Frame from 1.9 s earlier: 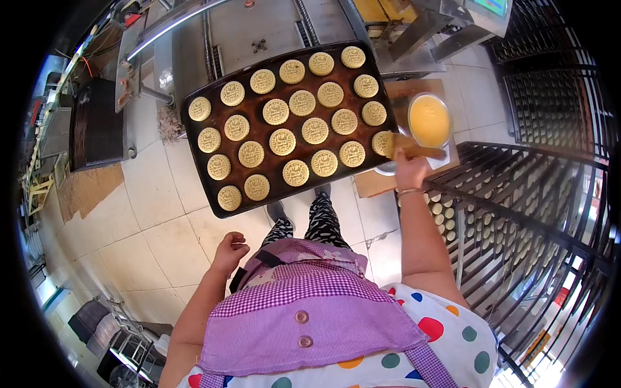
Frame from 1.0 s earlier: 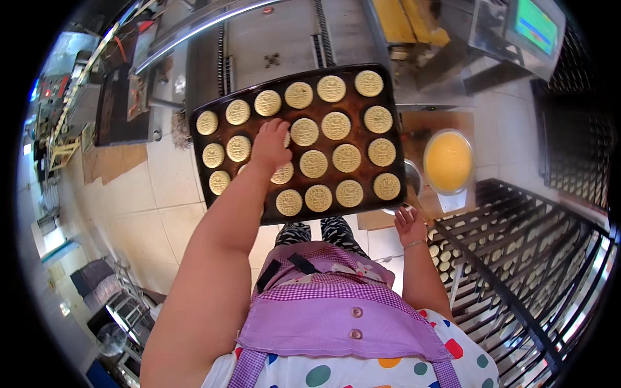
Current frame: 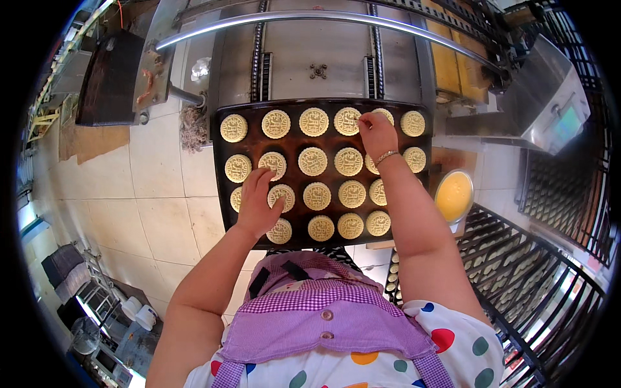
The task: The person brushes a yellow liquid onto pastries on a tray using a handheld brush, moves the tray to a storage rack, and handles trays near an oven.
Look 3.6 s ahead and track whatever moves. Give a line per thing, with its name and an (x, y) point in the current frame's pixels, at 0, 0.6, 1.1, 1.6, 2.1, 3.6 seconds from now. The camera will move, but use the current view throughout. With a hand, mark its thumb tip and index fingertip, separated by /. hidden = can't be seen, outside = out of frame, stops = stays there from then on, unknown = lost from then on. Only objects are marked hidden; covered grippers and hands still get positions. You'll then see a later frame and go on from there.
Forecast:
left hand: (281, 200)/(273, 174) (266, 207)/(259, 182) (267, 208)/(260, 185) (269, 211)/(263, 187) stops
right hand: (360, 122)/(363, 121) (362, 116)/(365, 117) (362, 118)/(367, 117) (362, 119)/(367, 118) (364, 121)/(368, 120) (376, 122)/(379, 119)

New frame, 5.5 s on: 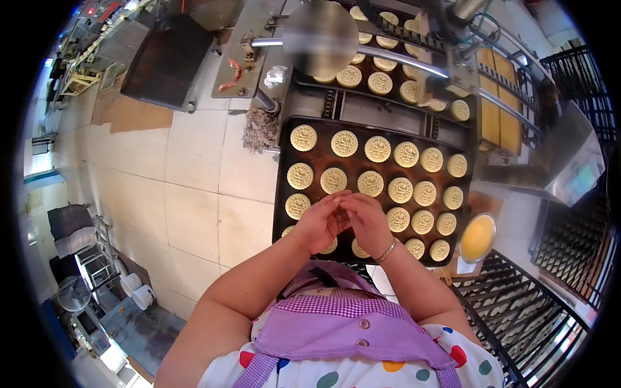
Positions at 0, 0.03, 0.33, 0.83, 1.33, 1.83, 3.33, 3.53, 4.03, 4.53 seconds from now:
dark baking tray of round pastries: (376, 196) (376, 196) (376, 196) (376, 196) (376, 194) (371, 198) (373, 311) (384, 304) (421, 290) (437, 296)
left hand: (335, 197)/(349, 195) (334, 197)/(348, 195) (278, 143)/(283, 138) (263, 109)/(260, 90) (262, 213)/(272, 214) (262, 206)/(276, 203) (370, 289)/(370, 285) (387, 278)/(389, 271) (414, 265)/(413, 262) (386, 299)/(389, 292)
right hand: (348, 213)/(345, 201) (347, 214)/(344, 201) (369, 214)/(370, 196) (393, 231)/(396, 220) (455, 242)/(454, 244) (459, 236)/(450, 236) (358, 351)/(348, 346) (367, 347)/(356, 341) (389, 330)/(388, 321) (367, 316)/(368, 313)

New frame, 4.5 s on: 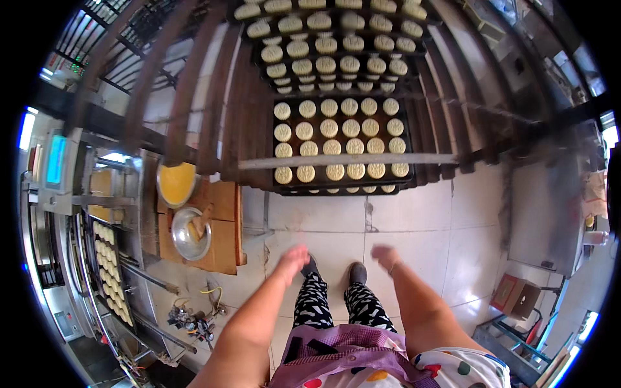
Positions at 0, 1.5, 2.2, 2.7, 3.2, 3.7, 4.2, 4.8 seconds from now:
left hand: (303, 258)/(303, 248) (283, 296)/(281, 283) (282, 323)/(278, 312) (287, 347)/(283, 334) (281, 376)/(284, 374) (291, 381)/(294, 378) (303, 384)/(307, 380) (296, 374)/(299, 370)
right hand: (374, 255)/(372, 251) (439, 293)/(440, 294) (444, 267)/(446, 269) (400, 256)/(411, 264) (345, 270)/(346, 265) (252, 302)/(258, 296) (225, 280)/(234, 275) (220, 286)/(229, 281)

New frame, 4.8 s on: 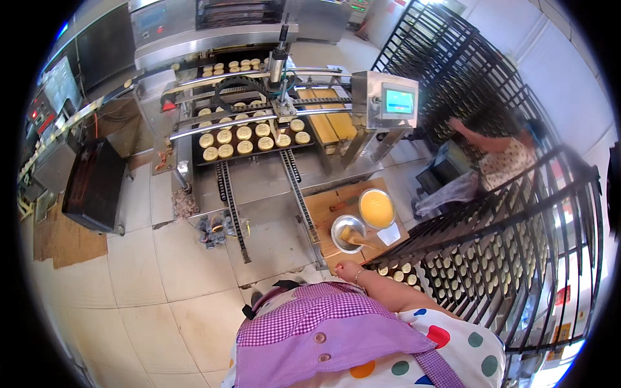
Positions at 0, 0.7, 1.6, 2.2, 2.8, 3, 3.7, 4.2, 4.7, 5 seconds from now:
wooden pastry brush: (355, 238) (355, 238) (355, 238) (355, 238) (355, 238) (355, 238) (355, 238) (359, 229) (370, 217) (390, 199)
dark baking tray of round pastries: (249, 130) (249, 130) (249, 130) (249, 130) (249, 130) (249, 130) (249, 130) (268, 204) (276, 204) (277, 202)
left hand: (240, 341)/(242, 342) (243, 318)/(245, 318) (237, 337)/(239, 337) (225, 287)/(222, 281) (240, 255)/(237, 238) (238, 255)/(235, 239) (277, 264)/(269, 261) (261, 257)/(257, 257) (254, 264)/(255, 264) (254, 261)/(254, 262)
right hand: (335, 270)/(337, 273) (342, 273)/(343, 278) (337, 275)/(339, 275) (334, 287)/(336, 289) (355, 279)/(356, 282) (351, 276)/(352, 279) (381, 248)/(387, 249) (367, 230)/(368, 226) (365, 218)/(365, 216) (386, 203)/(388, 199)

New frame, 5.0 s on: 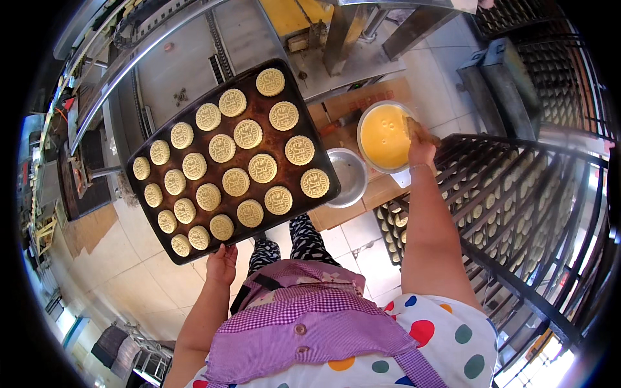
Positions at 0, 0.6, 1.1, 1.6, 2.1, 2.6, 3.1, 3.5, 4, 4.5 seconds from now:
wooden pastry brush: (420, 133) (400, 164) (285, 143) (257, 97) (201, 133) (187, 189) (242, 154) (327, 111) (404, 135) (417, 155)
dark baking tray of round pastries: (231, 162) (228, 163) (229, 178) stops
left hand: (222, 244)/(224, 243) (225, 244)/(224, 243) (236, 262)/(237, 261) (218, 287)/(219, 285) (212, 286)/(213, 284) (211, 285)/(211, 282) (216, 287)/(215, 284) (224, 288)/(221, 283) (242, 281)/(239, 276) (253, 281)/(249, 274)
right hand: (413, 136)/(418, 128) (393, 165)/(402, 154) (272, 154)/(284, 127) (245, 105)/(251, 93) (198, 139)/(201, 125) (179, 195)/(182, 181) (233, 166)/(238, 150) (313, 124)/(325, 118) (394, 134)/(400, 127) (408, 152)/(411, 153)

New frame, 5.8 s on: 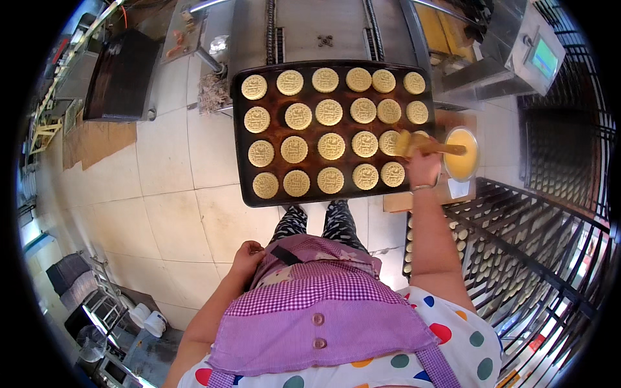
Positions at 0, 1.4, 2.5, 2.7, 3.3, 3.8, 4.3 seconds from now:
wooden pastry brush: (425, 146) (399, 177) (251, 177) (249, 110) (292, 105) (362, 131) (413, 163)
left hand: (264, 254)/(260, 248) (247, 248)/(243, 242) (246, 262)/(241, 258) (245, 268)/(241, 264) (249, 261)/(244, 257) (265, 252)/(258, 246) (293, 242)/(286, 236)
right hand: (409, 144)/(419, 136) (381, 182)/(389, 170) (250, 186)/(257, 180) (249, 125)/(254, 117) (294, 115)/(300, 110) (365, 133)/(361, 125) (411, 160)/(405, 153)

